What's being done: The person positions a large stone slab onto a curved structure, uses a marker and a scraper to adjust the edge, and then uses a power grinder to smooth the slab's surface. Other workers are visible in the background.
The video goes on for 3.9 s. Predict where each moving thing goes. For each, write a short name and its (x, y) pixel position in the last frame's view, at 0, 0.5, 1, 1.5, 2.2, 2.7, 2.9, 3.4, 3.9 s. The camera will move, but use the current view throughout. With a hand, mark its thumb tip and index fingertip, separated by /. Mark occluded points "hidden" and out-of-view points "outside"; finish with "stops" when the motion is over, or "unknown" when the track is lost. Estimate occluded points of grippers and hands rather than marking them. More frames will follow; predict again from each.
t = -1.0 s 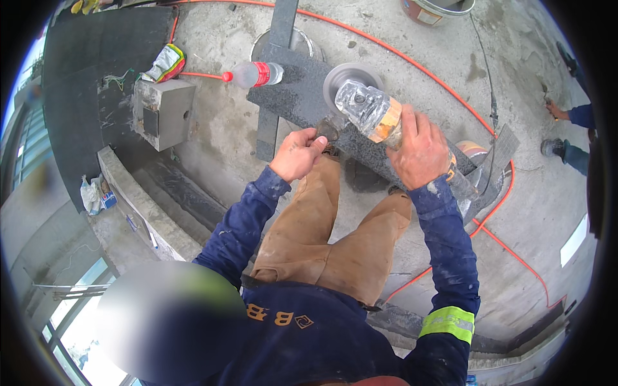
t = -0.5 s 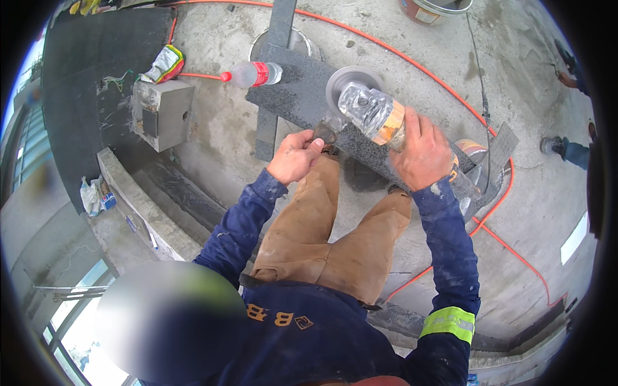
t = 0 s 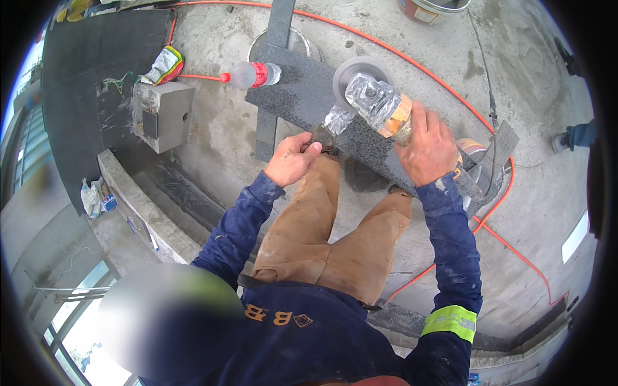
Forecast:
angle grinder with taped body: (388, 110) (376, 122) (393, 114) (385, 126) (403, 105) (394, 103) (400, 101) (401, 103) (398, 106)
metal putty scraper: (328, 129) (326, 135) (323, 122) (320, 117) (317, 103) (333, 100) (330, 102) stops
left hand: (319, 145)/(312, 155) (319, 145)/(309, 152) (315, 138)/(309, 151) (315, 133)/(312, 145) (322, 124)/(323, 119) (337, 120)/(339, 117) (333, 121)/(336, 120) stops
right hand: (404, 144)/(413, 103) (397, 150)/(405, 110) (407, 146)/(419, 107) (404, 152)/(413, 113) (414, 137)/(433, 100) (406, 139)/(424, 100) (411, 136)/(430, 99) (412, 138)/(431, 101) (408, 141)/(427, 104)

